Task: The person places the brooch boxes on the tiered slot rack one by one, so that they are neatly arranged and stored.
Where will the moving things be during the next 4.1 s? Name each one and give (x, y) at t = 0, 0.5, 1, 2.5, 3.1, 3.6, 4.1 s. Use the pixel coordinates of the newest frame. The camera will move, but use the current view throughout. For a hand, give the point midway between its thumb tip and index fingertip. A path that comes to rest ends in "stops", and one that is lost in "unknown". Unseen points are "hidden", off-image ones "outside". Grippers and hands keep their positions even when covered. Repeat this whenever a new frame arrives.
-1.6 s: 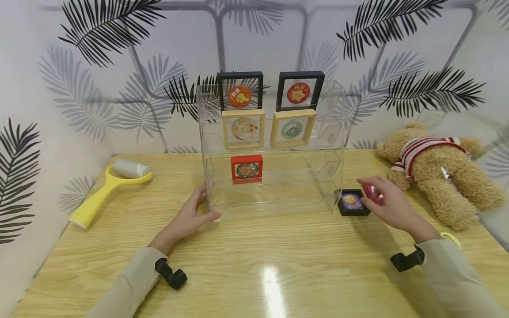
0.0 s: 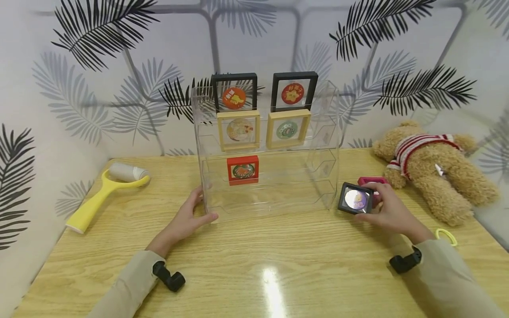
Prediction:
small black brooch box with purple badge: (355, 199) (350, 202) (327, 179) (286, 166) stops
right hand: (352, 199) (351, 194) (335, 173) (306, 159) (346, 166) (362, 184) (370, 187)

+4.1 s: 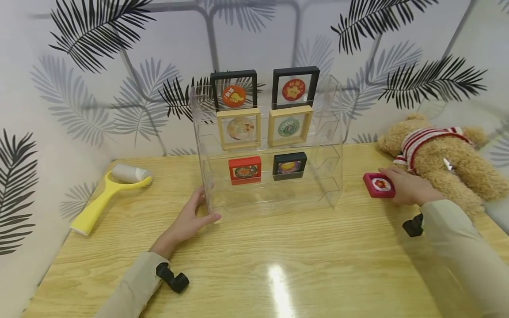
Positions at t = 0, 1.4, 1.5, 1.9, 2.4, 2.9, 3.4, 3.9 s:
pink brooch box with flower badge: (380, 185) (374, 189) (370, 191) (346, 199) (289, 198) (255, 198) (252, 204) (252, 204)
right hand: (376, 183) (373, 188) (371, 188) (351, 188) (297, 190) (263, 192) (261, 192) (289, 182)

